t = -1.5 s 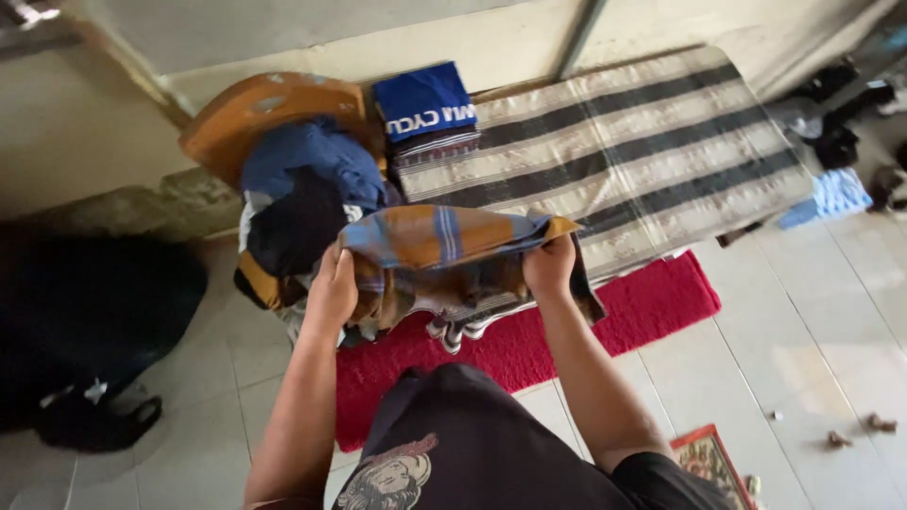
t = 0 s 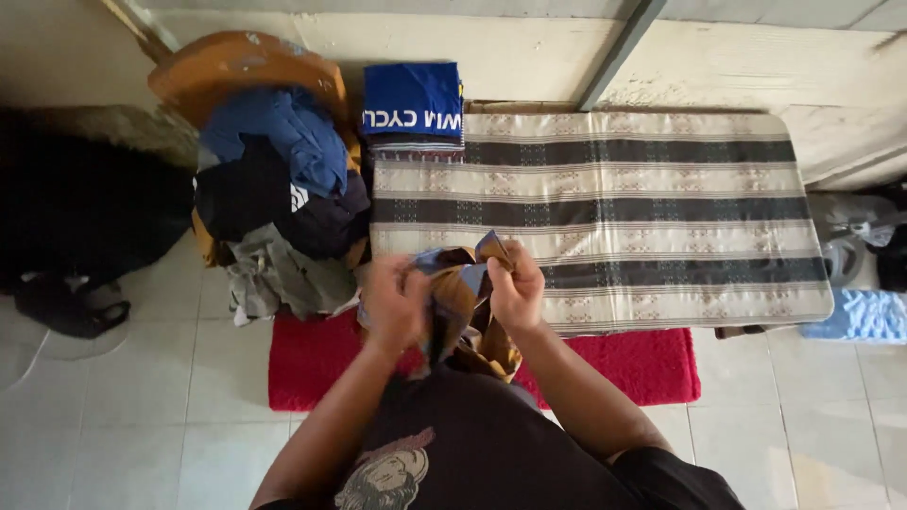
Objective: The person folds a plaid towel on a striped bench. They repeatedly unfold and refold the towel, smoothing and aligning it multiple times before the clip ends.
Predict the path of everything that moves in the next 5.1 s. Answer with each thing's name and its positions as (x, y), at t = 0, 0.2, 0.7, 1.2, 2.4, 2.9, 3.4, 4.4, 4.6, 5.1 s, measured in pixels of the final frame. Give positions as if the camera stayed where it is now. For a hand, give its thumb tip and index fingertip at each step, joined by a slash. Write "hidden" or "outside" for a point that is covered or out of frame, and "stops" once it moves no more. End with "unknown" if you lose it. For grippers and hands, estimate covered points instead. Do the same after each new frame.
orange and blue plaid cloth: (461, 300) (445, 294) (410, 320) (425, 357) (580, 400) (576, 367) (558, 340) (673, 321) (700, 328) (652, 338)
left hand: (421, 272)/(409, 263) (464, 313)/(460, 279) (415, 322)/(407, 337) (416, 365)/(418, 363) (594, 409)/(595, 369) (558, 378)/(574, 346) (554, 318)/(575, 305) (658, 255)/(659, 256) (685, 294)/(671, 249) (643, 299)/(636, 291)
right hand: (496, 257)/(488, 265) (486, 260)/(476, 264) (431, 291)/(429, 267) (451, 360)/(458, 345) (599, 402)/(601, 384) (578, 388)/(603, 306) (588, 370)/(588, 363) (691, 330)/(685, 298) (709, 309)/(707, 289) (662, 312)/(670, 307)

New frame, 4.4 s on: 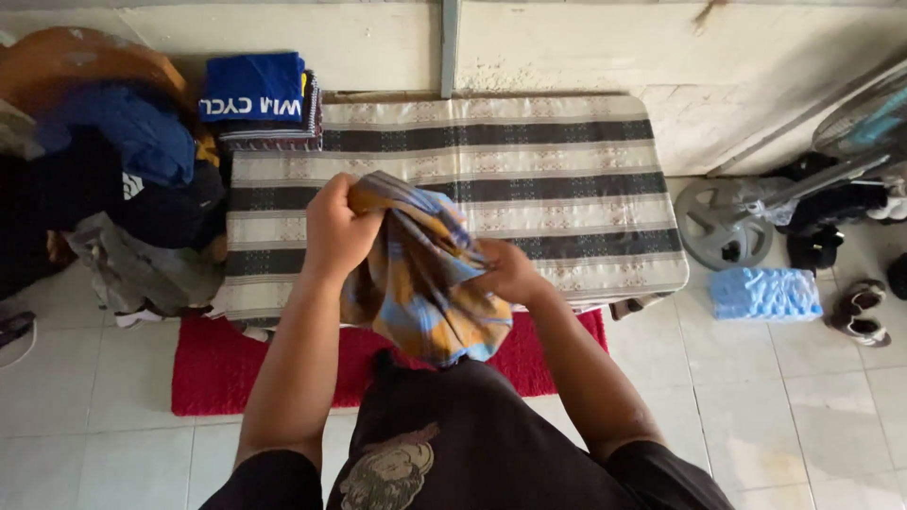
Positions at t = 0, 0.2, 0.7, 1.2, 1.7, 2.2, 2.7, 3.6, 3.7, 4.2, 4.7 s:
orange and blue plaid cloth: (422, 275) (437, 278) (427, 297) (406, 289) (402, 257) (385, 250) (443, 247) (489, 240) (485, 236) (469, 224) (448, 213)
left hand: (373, 204)/(366, 204) (395, 240)/(387, 198) (416, 259)/(410, 252) (390, 255)/(395, 201) (364, 198)/(357, 189) (360, 205)/(356, 196) (404, 173)/(398, 173) (498, 144)/(509, 144) (488, 137)/(496, 139) (448, 200)/(445, 167) (442, 196)/(422, 198)
right hand: (465, 287)/(461, 258) (460, 262)/(458, 242) (436, 271)/(447, 267) (438, 280)/(439, 266) (450, 246)/(452, 221) (424, 261)/(427, 224) (521, 211)/(526, 205) (500, 197)/(497, 182) (512, 183)/(507, 177) (534, 167)/(528, 161) (486, 173)/(489, 156)

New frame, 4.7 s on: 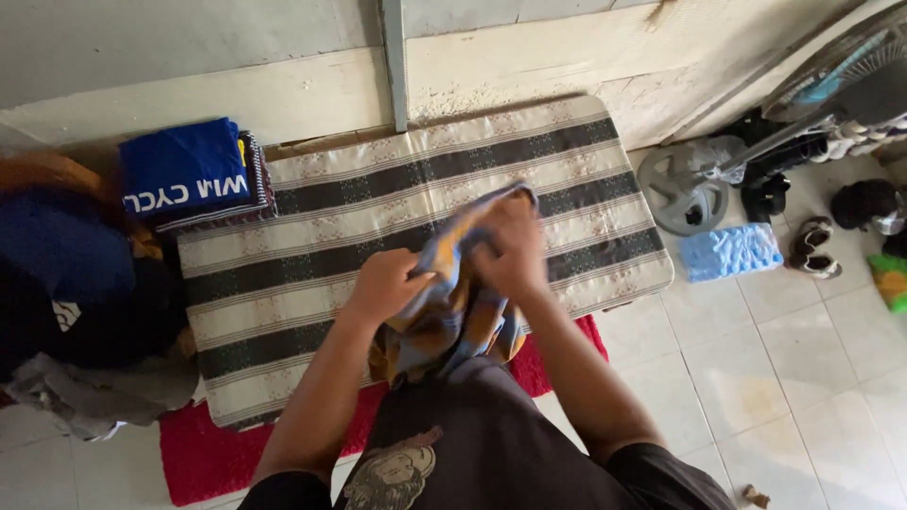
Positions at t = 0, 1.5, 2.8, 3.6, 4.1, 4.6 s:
orange and blue plaid cloth: (446, 295) (454, 287) (448, 285) (446, 270) (435, 276) (425, 288)
left hand: (437, 276)/(415, 280) (423, 286)/(418, 279) (424, 281)/(392, 273) (412, 276)/(405, 266) (399, 284)/(372, 250) (361, 255)/(367, 254)
right hand: (480, 244)/(479, 227) (510, 271)/(523, 264) (450, 224)/(451, 241) (393, 314)/(398, 262) (429, 262)/(425, 244) (450, 252)/(474, 221)

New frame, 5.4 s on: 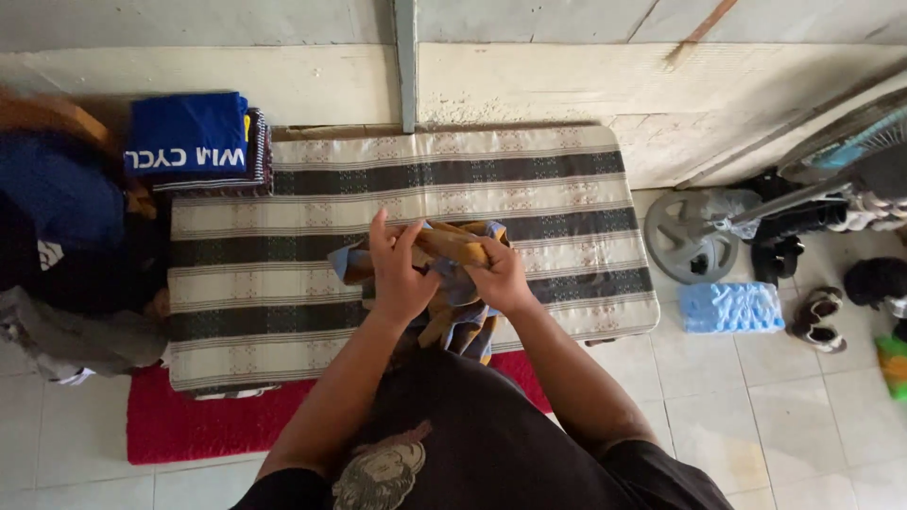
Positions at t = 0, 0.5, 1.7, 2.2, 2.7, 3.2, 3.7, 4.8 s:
orange and blue plaid cloth: (448, 280) (454, 271) (456, 271) (457, 283) (453, 297) (450, 291) (453, 306) (440, 292)
left hand: (425, 263)/(418, 218) (422, 258)/(428, 245) (424, 288)/(420, 277) (423, 283)/(442, 254) (430, 283)/(414, 288) (405, 249)/(395, 263) (440, 279)/(440, 267) (424, 229)/(432, 202)
right hand: (469, 264)/(463, 239) (501, 237)/(501, 191) (524, 193)/(511, 183) (431, 301)/(434, 248) (478, 244)/(468, 229) (521, 244)/(522, 212) (481, 244)/(471, 228) (449, 278)/(464, 188)

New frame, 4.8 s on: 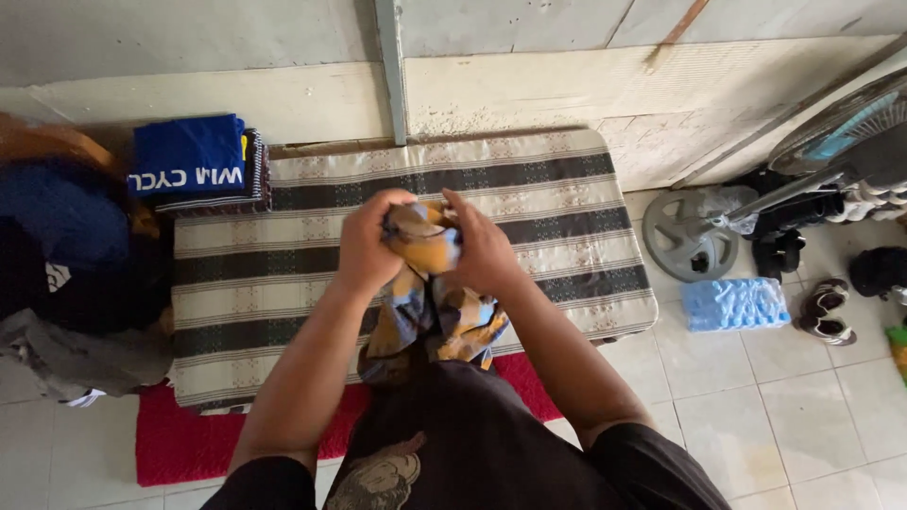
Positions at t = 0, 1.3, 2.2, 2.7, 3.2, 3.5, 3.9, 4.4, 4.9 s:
orange and blue plaid cloth: (428, 290) (433, 150) (386, 273) (382, 281) (381, 285) (386, 277) (396, 276) (415, 285) (440, 283)
left hand: (410, 230)/(415, 203) (259, 68)/(245, 72) (400, 328)/(382, 261) (362, 303)/(382, 285) (375, 310)/(373, 251) (408, 295)/(411, 286) (411, 285)/(419, 267) (408, 300)/(386, 236) (469, 257)/(456, 265)
right hand: (437, 278)/(447, 189) (630, 114)/(622, 115) (463, 279)/(445, 255) (434, 313)/(434, 299) (419, 291)/(425, 295) (415, 289)/(421, 293) (410, 310)/(436, 304) (472, 273)/(482, 272) (486, 270)/(491, 253)

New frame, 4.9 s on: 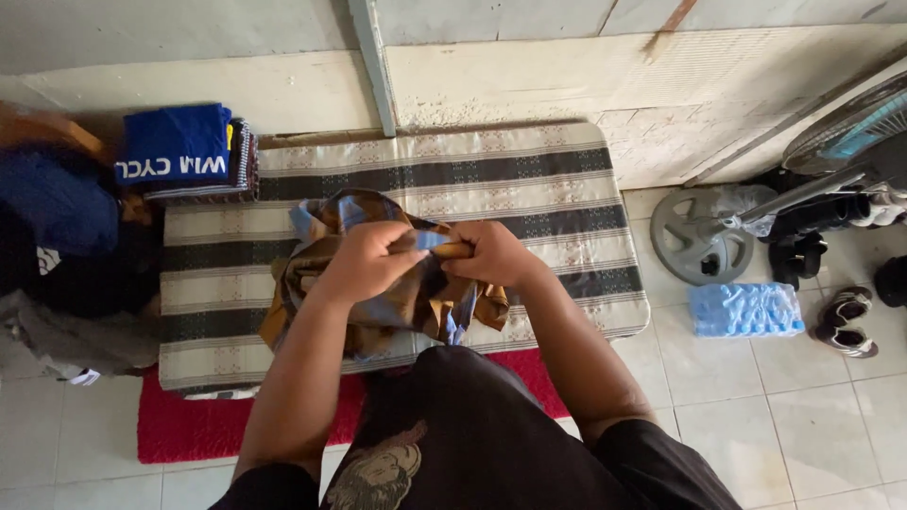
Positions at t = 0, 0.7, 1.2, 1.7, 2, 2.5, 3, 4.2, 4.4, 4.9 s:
orange and blue plaid cloth: (394, 280) (374, 285) (344, 277) (355, 263) (351, 269) (355, 273) (362, 279) (433, 281) (441, 278) (457, 272)
left hand: (421, 255)/(407, 263) (404, 256)/(400, 231) (401, 248)/(405, 250) (345, 207)/(352, 192) (432, 291)/(418, 219) (420, 230)/(422, 211) (363, 208)/(370, 201) (537, 261)/(532, 259) (562, 264)/(539, 262) (549, 232)/(562, 202)
right hand: (447, 268)/(454, 252) (418, 261)/(421, 240) (413, 251)/(411, 238) (450, 263)/(450, 258) (458, 255)/(449, 249) (451, 267)/(459, 248) (503, 290)/(498, 277) (628, 256)/(630, 259) (652, 254)/(653, 259) (709, 262)/(706, 265)

